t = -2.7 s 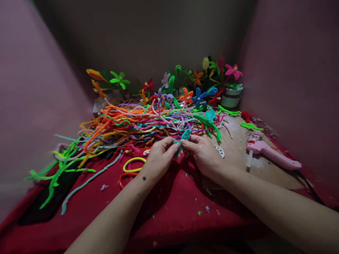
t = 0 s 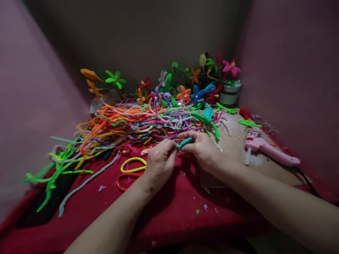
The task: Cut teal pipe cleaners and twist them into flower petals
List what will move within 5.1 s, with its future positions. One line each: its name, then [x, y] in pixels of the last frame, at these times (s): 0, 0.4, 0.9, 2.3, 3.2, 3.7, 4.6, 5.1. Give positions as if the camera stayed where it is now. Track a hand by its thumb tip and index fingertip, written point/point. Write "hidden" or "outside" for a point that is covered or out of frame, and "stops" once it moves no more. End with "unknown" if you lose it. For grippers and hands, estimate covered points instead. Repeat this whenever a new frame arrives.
teal pipe cleaner petal: [185, 143] [181, 140] [182, 136] [182, 136] [185, 136] [180, 138] [182, 136] [179, 135]
left hand: [179, 148]/[181, 154] [178, 145]/[174, 151] [179, 143]/[176, 148] [177, 145]/[174, 149] [176, 148]/[177, 149] [173, 141]/[180, 156] [177, 149]/[179, 158] [181, 148]/[180, 155]
right hand: [183, 150]/[178, 137] [182, 138]/[179, 135] [178, 141]/[180, 142] [180, 143]/[177, 145] [180, 142]/[188, 147] [176, 146]/[176, 150] [178, 143]/[184, 148] [174, 143]/[180, 149]

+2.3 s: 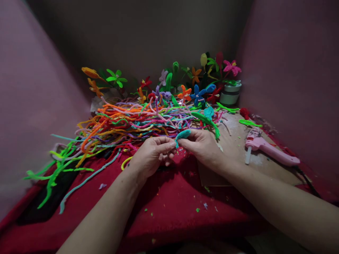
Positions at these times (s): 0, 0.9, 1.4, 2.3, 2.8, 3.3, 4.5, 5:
teal pipe cleaner petal: [182, 135] [185, 134] [181, 136] [182, 135] [180, 133] [172, 136] stops
left hand: [177, 143]/[175, 148] [177, 147]/[177, 148] [174, 139]/[180, 155] [178, 148]/[180, 157] [181, 147]/[180, 153] [175, 140]/[174, 142] stops
right hand: [180, 141]/[178, 144] [181, 141]/[188, 146] [176, 144]/[176, 148] [178, 142]/[184, 147] [175, 142]/[180, 147] [171, 151]/[176, 155] [172, 148]/[175, 155] [172, 148]/[173, 154]

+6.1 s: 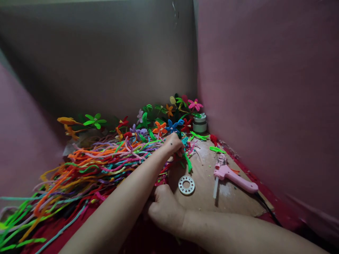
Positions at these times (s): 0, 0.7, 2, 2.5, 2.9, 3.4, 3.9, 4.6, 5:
teal pipe cleaner petal: [184, 142] [177, 136] [158, 136] [172, 135] [181, 143] [176, 146] stops
left hand: [188, 148]/[184, 147] [181, 139]/[174, 138] [161, 143]/[156, 141] [173, 142]/[170, 141] [181, 143]/[180, 141] [139, 155]/[140, 155] [106, 169]/[110, 165] [95, 176]/[101, 167] [99, 177]/[106, 167]
right hand: [145, 205]/[133, 206] [148, 206]/[142, 213] unknown

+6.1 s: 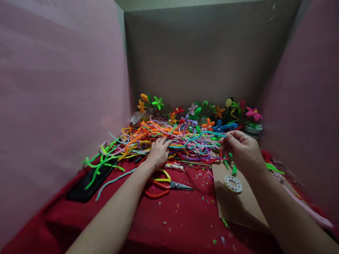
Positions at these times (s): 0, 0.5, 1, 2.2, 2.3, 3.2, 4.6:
long teal pipe cleaner: [197, 137] [201, 108] [178, 138] [200, 149] [199, 149] [207, 151] [220, 150]
left hand: [168, 150]/[172, 141] [190, 147]/[187, 146] [180, 132]/[184, 135] [178, 140]/[184, 141] [175, 139]/[180, 139] [186, 145]/[185, 133] [203, 170]/[200, 177]
right hand: [222, 136]/[223, 141] [233, 137]/[231, 140] [211, 149]/[212, 156] [211, 151]/[212, 152] [211, 152]/[213, 152] [214, 151]/[214, 151] [224, 145]/[228, 143]

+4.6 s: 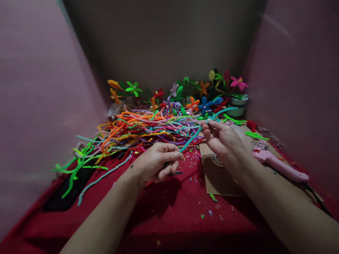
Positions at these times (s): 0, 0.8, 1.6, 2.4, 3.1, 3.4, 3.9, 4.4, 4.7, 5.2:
long teal pipe cleaner: [200, 129] [187, 150] [191, 156] [191, 152] [192, 150] [192, 151] [194, 149] [194, 147] stops
scissors with yellow and red handles: [177, 173] [151, 166] [163, 154] [164, 155] [162, 153] [162, 154] [164, 156] [160, 153] stops
left hand: [183, 154]/[181, 161] [141, 174]/[141, 174] [155, 164]/[154, 167] [158, 160]/[153, 165] [152, 160]/[152, 164] [154, 161]/[153, 165] [156, 162]/[153, 167] [147, 158]/[152, 160] stops
right hand: [206, 123]/[209, 120] [188, 144]/[190, 143] [187, 145]/[191, 147] [190, 143]/[191, 147] [189, 148]/[191, 149] [189, 150]/[194, 150] [190, 147]/[195, 150] [187, 143]/[193, 147] [188, 145]/[194, 148] [192, 146]/[193, 147]

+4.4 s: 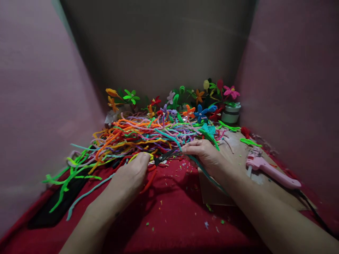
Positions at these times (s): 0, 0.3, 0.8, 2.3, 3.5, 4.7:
long teal pipe cleaner: [189, 155] [190, 155] [190, 155] [190, 158] [187, 163] [188, 151]
scissors with yellow and red handles: [156, 161] [157, 159] [156, 160] [155, 161] [156, 168] [150, 169]
left hand: [142, 167]/[147, 169] [141, 167]/[148, 166] [141, 167]/[146, 168] [141, 169]/[149, 167] [141, 172]/[149, 174] [144, 174]/[140, 180]
right hand: [182, 152]/[188, 155] [183, 153]/[189, 156] [187, 155]/[188, 156] [185, 156]/[185, 155] [190, 163]/[190, 166] [186, 151]/[187, 152]

